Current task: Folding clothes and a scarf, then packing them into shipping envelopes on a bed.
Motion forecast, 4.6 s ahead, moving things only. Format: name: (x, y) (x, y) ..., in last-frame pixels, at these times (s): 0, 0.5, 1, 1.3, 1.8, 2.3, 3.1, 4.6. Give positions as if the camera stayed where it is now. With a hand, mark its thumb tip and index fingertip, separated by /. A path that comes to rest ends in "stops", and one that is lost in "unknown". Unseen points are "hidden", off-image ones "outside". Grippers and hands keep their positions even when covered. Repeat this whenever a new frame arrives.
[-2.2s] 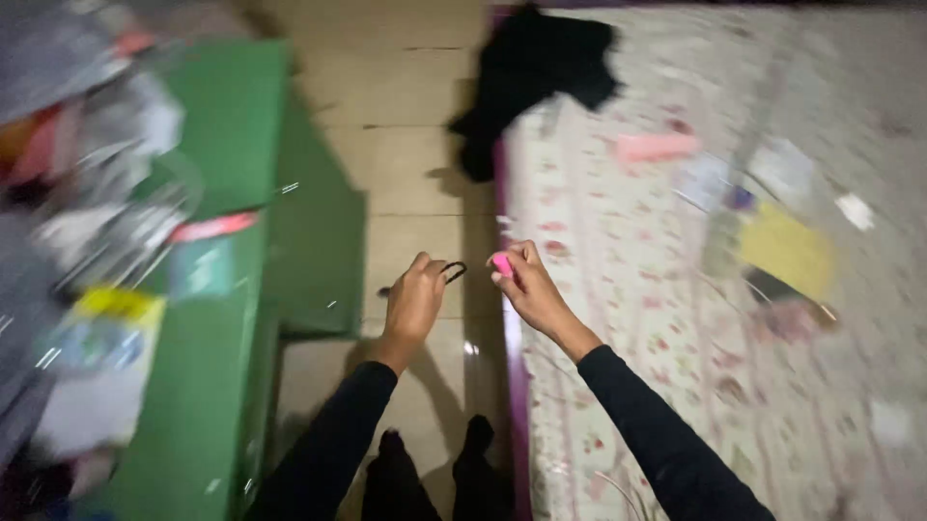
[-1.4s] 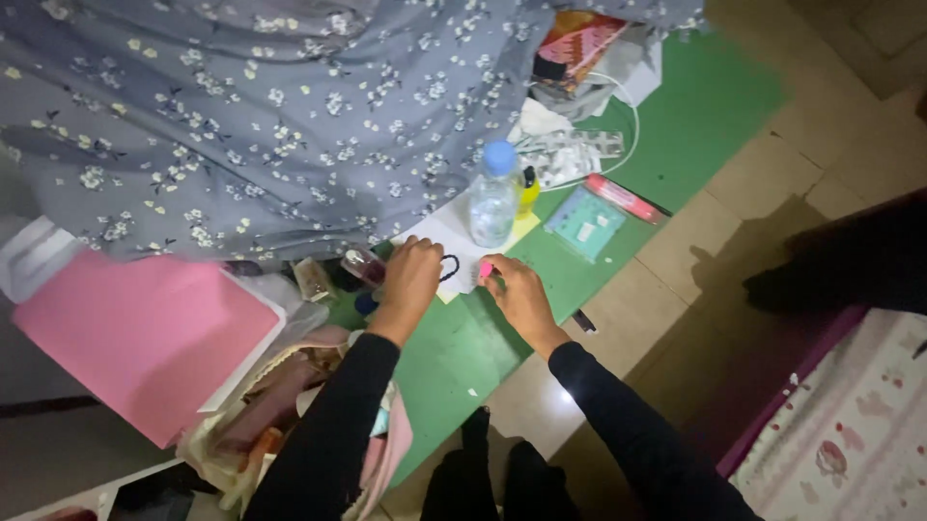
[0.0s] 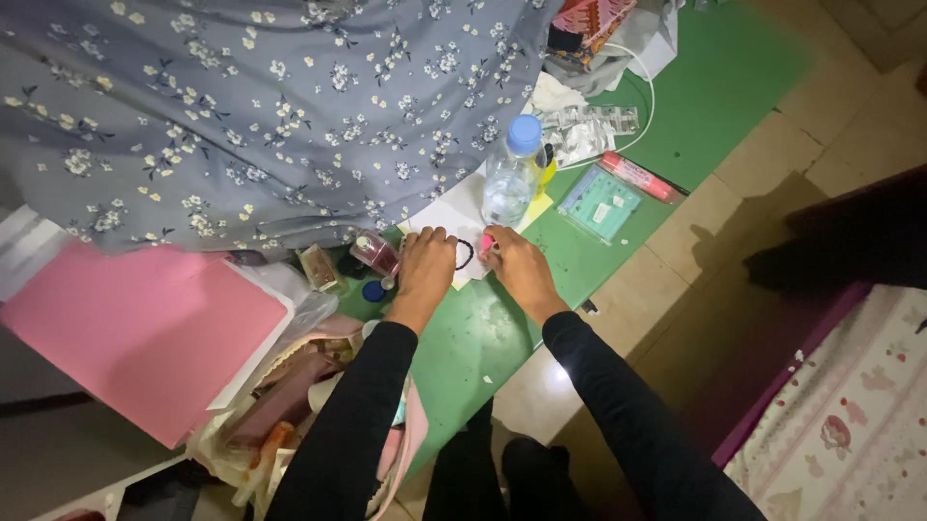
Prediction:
black hoodie: (857, 240) (857, 240) (857, 240) (857, 240) (857, 240) (852, 276) outside (866, 364)
left hand: (446, 251)/(448, 248) (544, 277)/(546, 274) (830, 318)/(836, 312) outside outside outside outside outside
right hand: (485, 255)/(487, 240) (581, 263)/(586, 247) outside outside outside outside outside outside

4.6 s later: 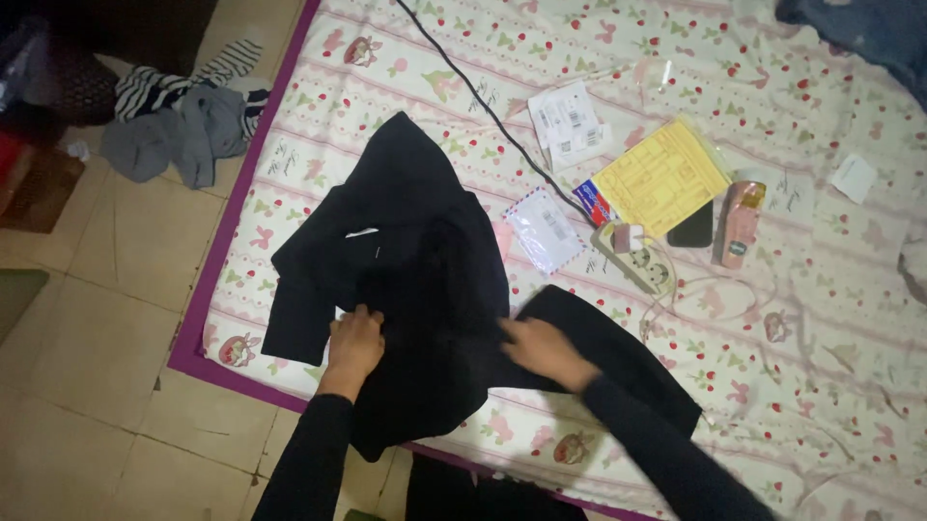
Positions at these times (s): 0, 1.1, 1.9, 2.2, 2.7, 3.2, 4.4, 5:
black hoodie: (427, 297) (583, 329) (429, 302) (438, 293) (450, 282) (534, 254) (474, 276) (459, 282)
left hand: (378, 337)/(378, 318) (472, 56)/(500, 47) (333, 355)/(346, 339) (336, 393)/(347, 373) (348, 378)/(348, 367) (195, 345)/(177, 328) (351, 360)/(346, 350) (372, 350)/(368, 347)
right hand: (506, 348)/(502, 320) (859, 418)/(863, 406) (427, 415)/(421, 396) (576, 358)/(572, 336) (619, 354)/(620, 350) (894, 350)/(908, 332) (574, 382)/(574, 357) (398, 386)/(399, 382)

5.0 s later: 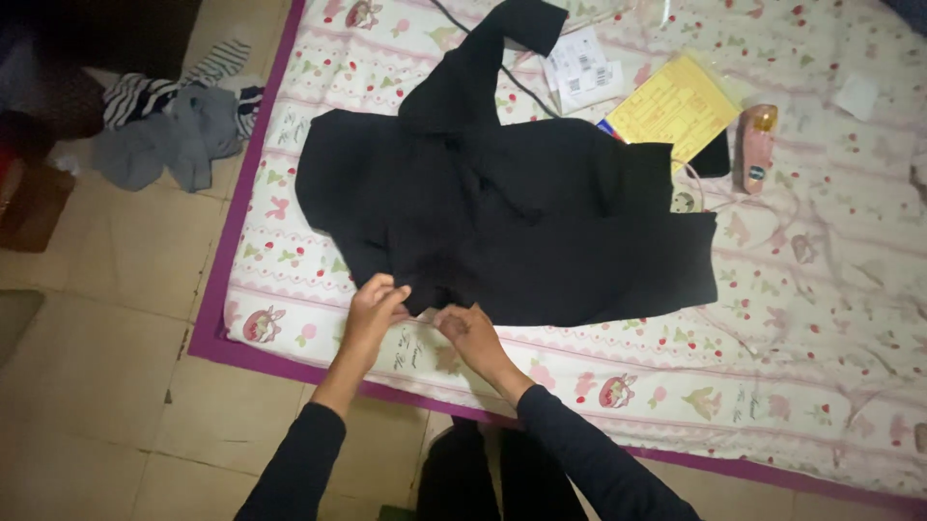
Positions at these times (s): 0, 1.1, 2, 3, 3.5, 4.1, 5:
black hoodie: (485, 217) (496, 219) (504, 209) (495, 200) (505, 211) (488, 240) (481, 237)
left hand: (406, 288)/(401, 287) (415, 313)/(409, 260) (380, 170)/(374, 138) (345, 131)/(333, 118) (393, 126)/(383, 118) (307, 256)/(304, 230) (367, 251)/(368, 237)
right hand: (437, 323)/(435, 323) (644, 315)/(653, 256) (638, 172)/(664, 129) (709, 167)/(702, 166) (649, 167)/(646, 157) (674, 308)/(667, 278) (608, 302)/(602, 276)

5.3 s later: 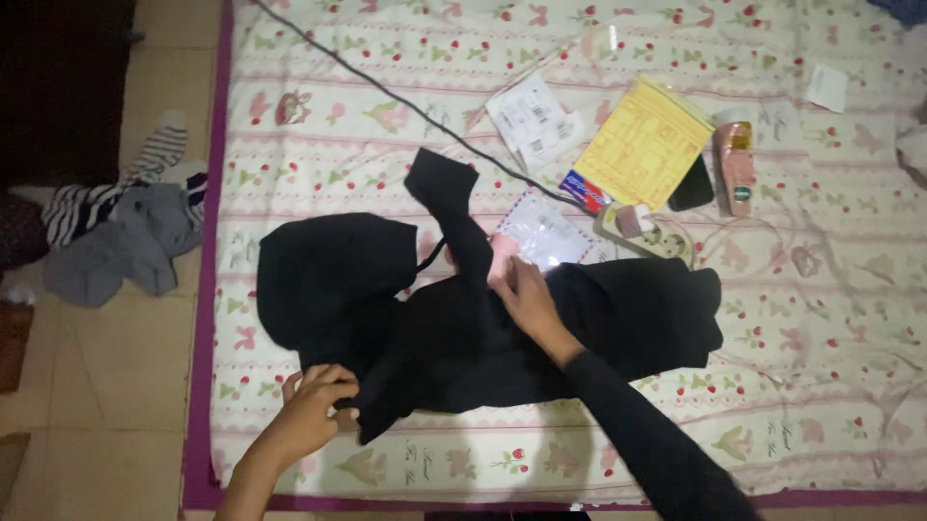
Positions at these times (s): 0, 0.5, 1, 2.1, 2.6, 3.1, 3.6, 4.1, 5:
black hoodie: (471, 333) (467, 339) (479, 349) (489, 343) (476, 336) (460, 330) (450, 348) (450, 349) (468, 346)
left hand: (353, 416)/(357, 392) (338, 398)/(340, 373) (396, 333)/(392, 317) (343, 353)/(336, 331) (296, 320)/(319, 291) (306, 316)/(318, 299) (252, 346)/(240, 362) (276, 339)/(292, 312) (370, 344)/(356, 351)
right hand: (489, 281)/(504, 268) (601, 285)/(602, 267) (694, 372)/(704, 346) (769, 343)/(791, 333) (529, 416)/(521, 377) (439, 381)/(429, 338) (448, 424)/(430, 373) (398, 435)/(381, 409) (451, 416)/(450, 397)

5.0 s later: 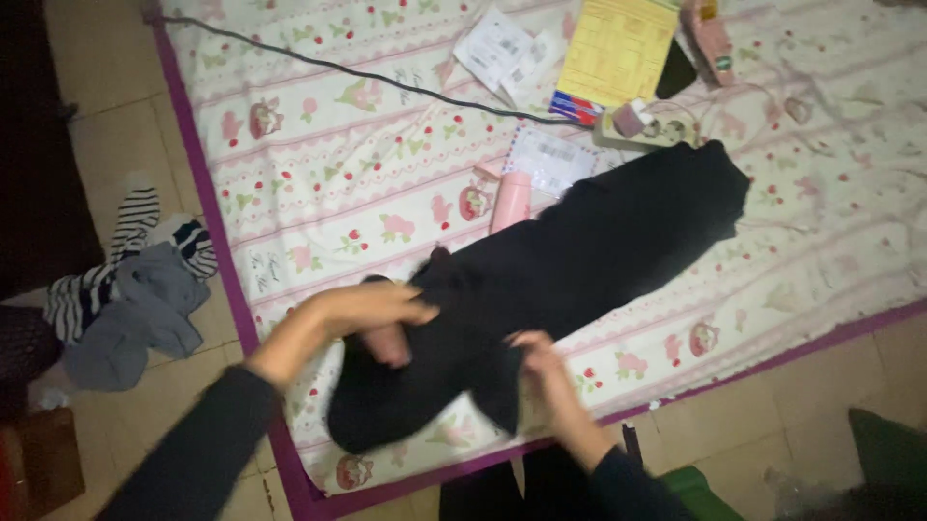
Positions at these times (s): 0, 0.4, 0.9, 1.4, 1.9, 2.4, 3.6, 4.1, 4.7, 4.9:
black hoodie: (521, 289) (579, 289) (609, 273) (606, 262) (595, 255) (743, 250) (709, 219) (903, 332) outside outside
left hand: (432, 315)/(418, 328) (451, 307)/(457, 287) (540, 371)/(550, 349) (440, 284)/(444, 245) (450, 291)/(447, 270) (692, 160)/(680, 155) (661, 197)/(615, 204) (807, 256)/(738, 240) outside outside
right hand: (526, 360)/(519, 343) (574, 372)/(585, 360) (565, 363)/(583, 315) (600, 345)/(602, 340) (538, 354)/(536, 334) (835, 284)/(818, 266) (729, 230)/(701, 246) (913, 353)/(857, 346) outside outside

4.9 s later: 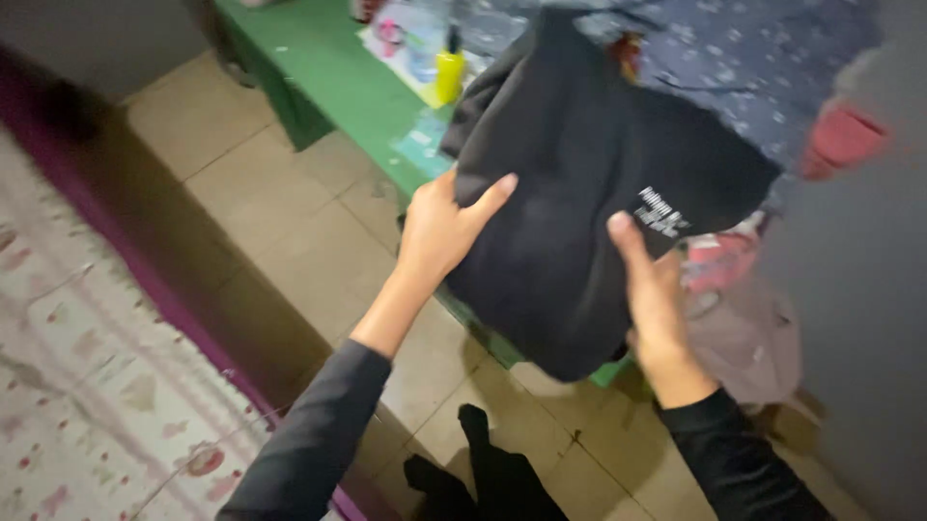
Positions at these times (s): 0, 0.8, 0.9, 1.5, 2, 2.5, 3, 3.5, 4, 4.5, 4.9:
black hoodie: (579, 203) (601, 220) (593, 225) hidden hidden hidden hidden hidden hidden hidden hidden
left hand: (508, 183)/(485, 172) (514, 246)/(502, 226) (444, 273)/(432, 257) outside outside outside outside outside outside outside outside
right hand: (614, 224)/(626, 214) (566, 215)/(569, 190) (489, 230)/(483, 206) outside outside outside outside outside outside outside outside

